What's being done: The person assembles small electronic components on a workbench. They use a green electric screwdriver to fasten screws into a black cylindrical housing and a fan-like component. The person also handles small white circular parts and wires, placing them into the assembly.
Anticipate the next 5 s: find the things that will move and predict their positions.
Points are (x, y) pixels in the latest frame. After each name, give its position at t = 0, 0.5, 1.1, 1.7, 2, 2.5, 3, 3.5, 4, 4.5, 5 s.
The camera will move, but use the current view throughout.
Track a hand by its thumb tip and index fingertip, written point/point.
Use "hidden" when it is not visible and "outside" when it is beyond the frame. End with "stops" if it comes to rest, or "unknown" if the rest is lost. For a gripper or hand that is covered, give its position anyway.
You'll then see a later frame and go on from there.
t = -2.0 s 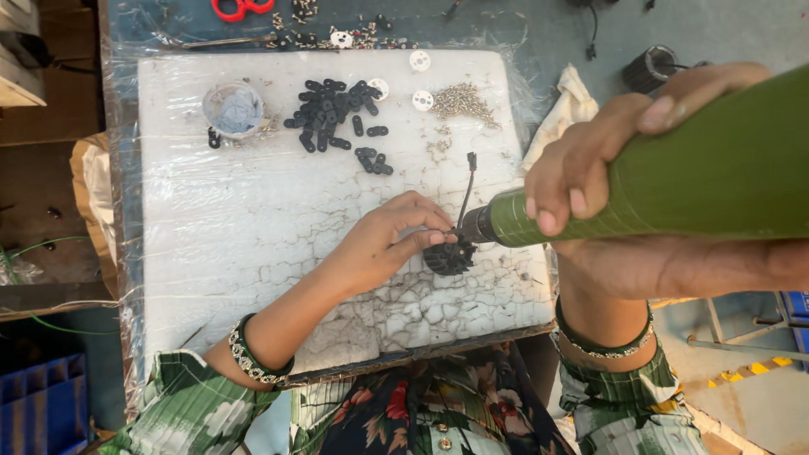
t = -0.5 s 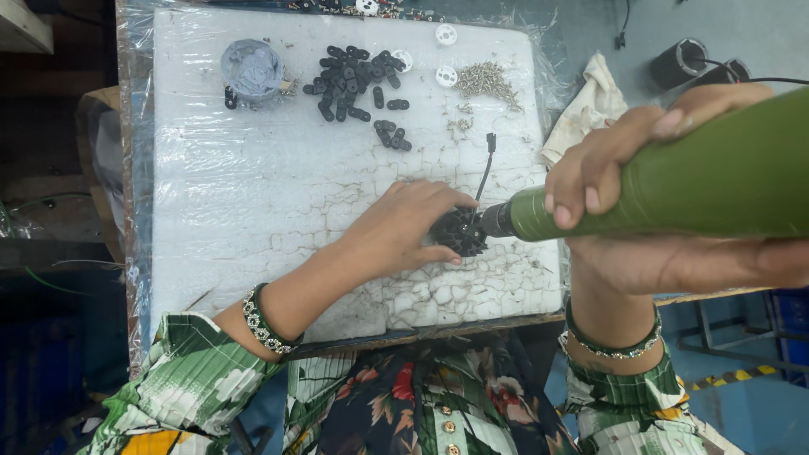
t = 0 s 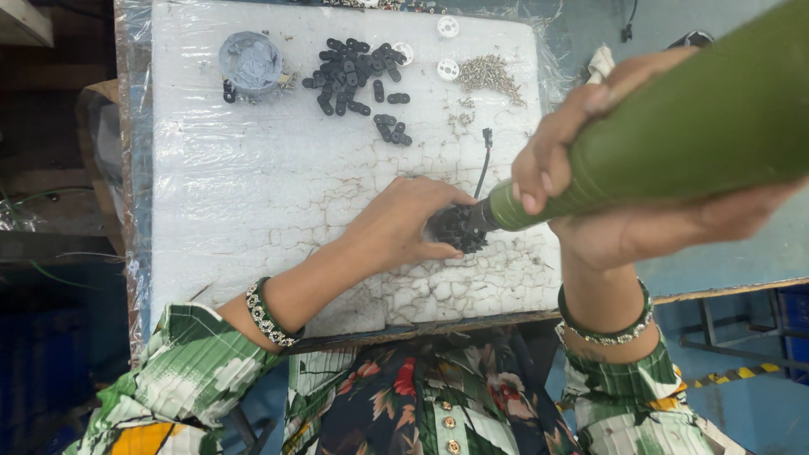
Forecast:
green electric screwdriver: (670, 133) (670, 120) (686, 185) (675, 177) (670, 146) (678, 184) (690, 166) outside outside outside outside
black finned cylindrical housing with cable: (458, 227) (454, 226) (456, 236) (459, 233) (459, 229) (457, 231) (453, 232) (450, 225) (458, 159) (515, 129) outside
left hand: (456, 259)/(470, 202) (455, 258)/(466, 201) (457, 267)/(482, 212) (459, 265)/(482, 221) (462, 263)/(475, 206) (460, 261)/(467, 208) (456, 262)/(460, 210) (457, 255)/(459, 201) (459, 202)/(444, 136) (473, 216)/(450, 134) (481, 228)/(478, 162)
right hand: outside/(621, 129) (773, 200)/(572, 124) outside/(678, 143) outside/(661, 147) (802, 221)/(630, 131) (776, 265)/(633, 136) (783, 250)/(618, 148) (808, 15)/outside (606, 44)/(574, 16) (552, 126)/(526, 97) outside

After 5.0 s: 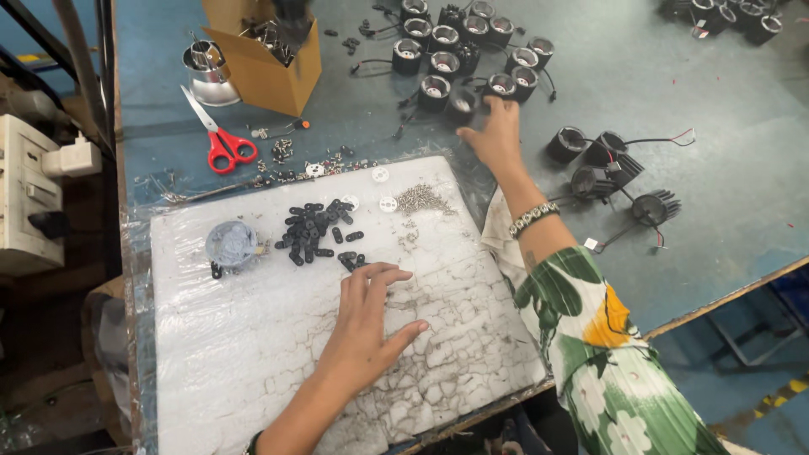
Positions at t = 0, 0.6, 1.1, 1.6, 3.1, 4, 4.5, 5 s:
black finned cylindrical housing with cable: (464, 105) (451, 95) (451, 95) (451, 95) (451, 95) hidden hidden hidden
black finned cylindrical housing with cable: (589, 183) (600, 179) (654, 169) (800, 193) (387, 305) (393, 335) (393, 337) (384, 346)
left hand: (424, 327)/(404, 275) (418, 331)/(412, 295) (418, 331)/(412, 304) (407, 326)/(402, 302) (397, 326)/(406, 290) (428, 380)/(421, 322) (429, 376)/(419, 319) (409, 388)/(413, 326)
right hand: (459, 131)/(486, 96) (591, 199)/(594, 171) (628, 188)/(660, 156) (773, 212)/(798, 189) (436, 310)/(445, 301) (433, 343)/(440, 335) (435, 345)/(442, 334) (422, 361)/(426, 345)

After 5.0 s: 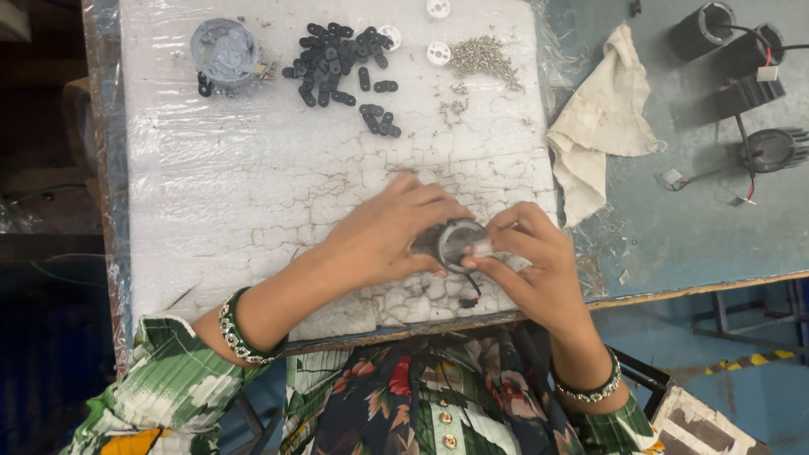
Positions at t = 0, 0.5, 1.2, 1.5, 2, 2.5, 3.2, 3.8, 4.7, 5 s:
black finned cylindrical housing with cable: (455, 245) (486, 311) (463, 271) (463, 280) (465, 283) (463, 283) (470, 276) (471, 278) (473, 287) (475, 287)
left hand: (447, 285)/(469, 220) (461, 343)/(480, 281) (441, 296)/(480, 249) (442, 305)/(482, 255) (442, 307)/(479, 259) (443, 309)/(477, 262) (480, 307)/(467, 267) (471, 280)/(466, 263) (461, 206)/(459, 197) (455, 57)/(449, 38)
right hand: (470, 261)/(480, 246) (510, 278)/(516, 266) (497, 281)/(502, 269) (493, 287)/(499, 277) (490, 300)/(498, 293) (480, 302)/(482, 297) (500, 281)/(507, 280) (497, 279)/(503, 271) stops

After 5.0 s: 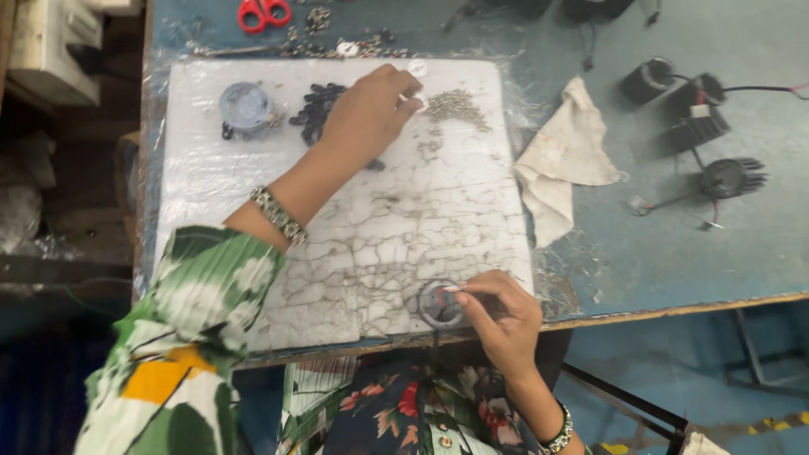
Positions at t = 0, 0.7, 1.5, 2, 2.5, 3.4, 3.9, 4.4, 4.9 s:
black finned cylindrical housing with cable: (441, 305) (449, 307) (449, 309) (452, 300) (453, 300) (445, 293) (441, 298) (423, 292) hidden
small white round holder disc: (418, 102) (465, 298) (466, 298) (461, 312) (460, 314) (450, 311) (445, 296) (421, 305) (431, 312)
left hand: (418, 112)/(413, 98) (452, 304)/(454, 290) (451, 305)/(454, 291) (449, 317)/(454, 299) (446, 316)/(450, 301) (429, 316)/(444, 307) (427, 306)/(435, 292) (422, 315)/(422, 299) (435, 314)/(435, 305)
right hand: (462, 295)/(467, 290) (467, 296)/(470, 291) (466, 311)/(474, 302) (462, 319)/(475, 312) (461, 323)/(475, 317) (473, 320)/(464, 314) (467, 302)/(472, 303) (435, 215)/(445, 203) (269, 110)/(253, 107)

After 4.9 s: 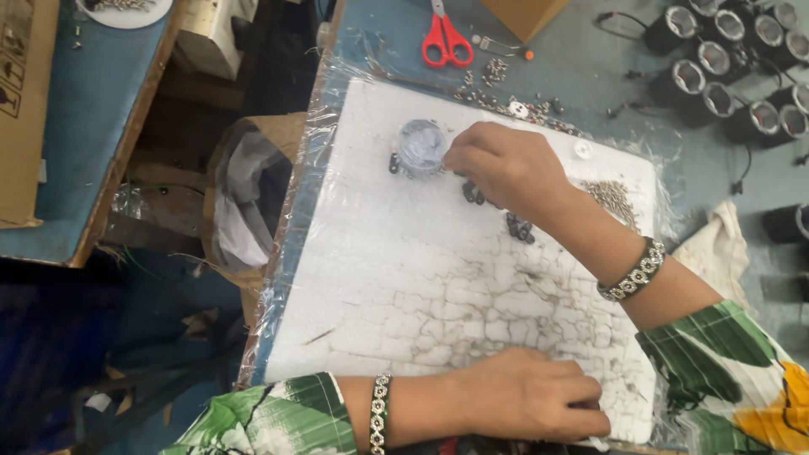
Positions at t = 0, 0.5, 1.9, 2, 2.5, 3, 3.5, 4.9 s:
black finned cylindrical housing with cable: hidden hidden hidden hidden (578, 394) (590, 399) stops
small white round holder disc: (598, 444) hidden (595, 441) (596, 442) (591, 422) (600, 428) (602, 429) (595, 432)
thin paste applicator stick: (441, 163) (431, 149) (456, 142) (476, 144) (674, 427) (587, 427) (592, 432) (587, 451)
left hand: (577, 433)/(582, 424) (570, 428)/(578, 423) (578, 438)/(579, 425) (578, 439)/(581, 426) (562, 415)/(580, 408) (570, 423)/(588, 417) (580, 431)/(588, 417) (580, 432)/(577, 417)
right hand: (460, 167)/(451, 163) (443, 142)/(442, 137) (482, 127)/(478, 121) (514, 138)/(508, 132) (713, 403)/(706, 393) (625, 408)/(619, 396) (634, 425)/(632, 417) outside

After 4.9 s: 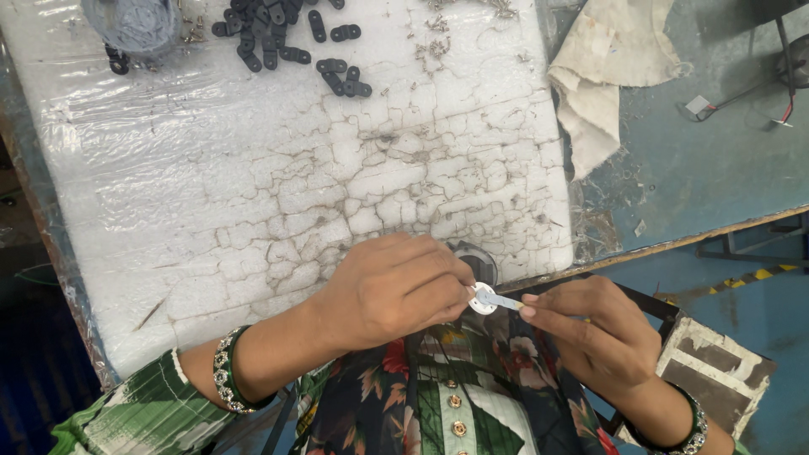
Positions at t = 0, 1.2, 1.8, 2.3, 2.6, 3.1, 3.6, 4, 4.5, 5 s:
black finned cylindrical housing with cable: (471, 267) (472, 268) (451, 273) (457, 268) (454, 272) (464, 262) (478, 264) stops
small white round holder disc: (482, 298) (481, 297) (466, 302) (470, 303) (466, 304) (477, 293) (482, 295) (482, 291) (483, 291) (481, 300)
thin paste applicator stick: (503, 302) (515, 295) (321, 60) (163, 12) (172, 12) stops
left hand: (467, 303)/(458, 292) (467, 300)/(455, 294) (450, 304)/(436, 295) (453, 301)/(440, 290) (449, 306)/(437, 291) (456, 303)/(452, 290) (468, 301)/(462, 290) (466, 299)/(459, 291) (468, 295)/(466, 281) (455, 298)/(472, 288)
right hand: (534, 309)/(531, 304) (555, 298)/(560, 304) (339, 51)/(317, 41) (189, 1)/outside (225, 15)/(186, 3) (518, 278)/(530, 262) (490, 295)/(506, 283) (489, 292)/(506, 287) (488, 290)/(507, 282) (480, 296)/(498, 289)

